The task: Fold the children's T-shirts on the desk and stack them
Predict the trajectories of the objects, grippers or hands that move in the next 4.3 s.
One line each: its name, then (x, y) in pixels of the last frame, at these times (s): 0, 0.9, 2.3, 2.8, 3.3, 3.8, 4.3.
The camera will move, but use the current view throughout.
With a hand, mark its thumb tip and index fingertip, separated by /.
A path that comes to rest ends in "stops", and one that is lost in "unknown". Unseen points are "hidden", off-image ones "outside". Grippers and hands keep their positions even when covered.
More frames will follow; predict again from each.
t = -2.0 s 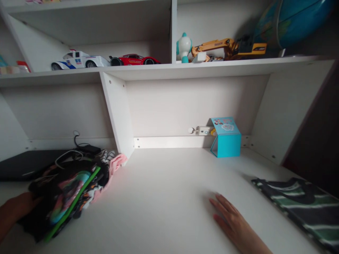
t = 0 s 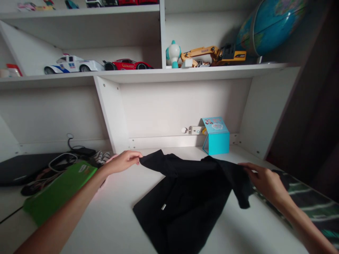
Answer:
black T-shirt with colorful print: (188, 198) (119, 235) hidden (179, 197) (177, 185) (172, 185) (182, 197)
left hand: (140, 159)/(141, 163) (130, 152)/(132, 149) outside (142, 144)/(142, 137) (165, 180)/(163, 168) (156, 161)/(154, 157) (137, 161)/(137, 158)
right hand: (244, 170)/(239, 167) (231, 216)/(223, 189) unknown

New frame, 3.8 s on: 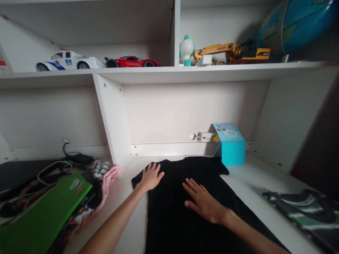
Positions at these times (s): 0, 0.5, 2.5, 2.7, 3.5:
black T-shirt with colorful print: (185, 210) (198, 226) (211, 218) (210, 215) hidden
left hand: (163, 175)/(159, 168) (140, 172)/(140, 168) (174, 153)/(174, 154) (177, 158)/(176, 156) unknown
right hand: (189, 202)/(186, 184) outside/(270, 241) unknown

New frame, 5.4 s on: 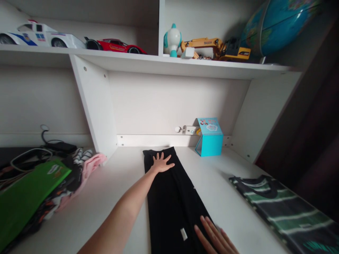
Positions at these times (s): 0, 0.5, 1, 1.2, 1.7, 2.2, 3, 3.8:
black T-shirt with colorful print: (172, 201) (170, 205) (163, 227) (168, 195) (168, 194) (167, 152) (176, 196) (187, 221)
left hand: (175, 164)/(170, 155) outside/(180, 239) (140, 210)/(150, 199) (152, 166)/(152, 166) (147, 170)/(149, 166) (146, 147)/(150, 140) (158, 194)/(161, 191) (162, 198)/(158, 183)

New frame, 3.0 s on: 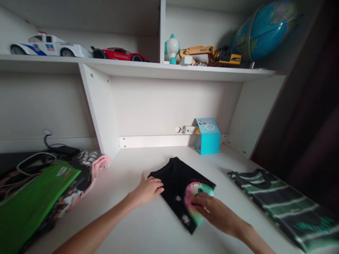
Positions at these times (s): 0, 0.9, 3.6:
black T-shirt with colorful print: (181, 189) (192, 210) (288, 210)
pink T-shirt with dark lettering: (99, 167) (99, 167) (164, 180)
left hand: (164, 190)/(166, 188) (168, 193)/(163, 181) unknown

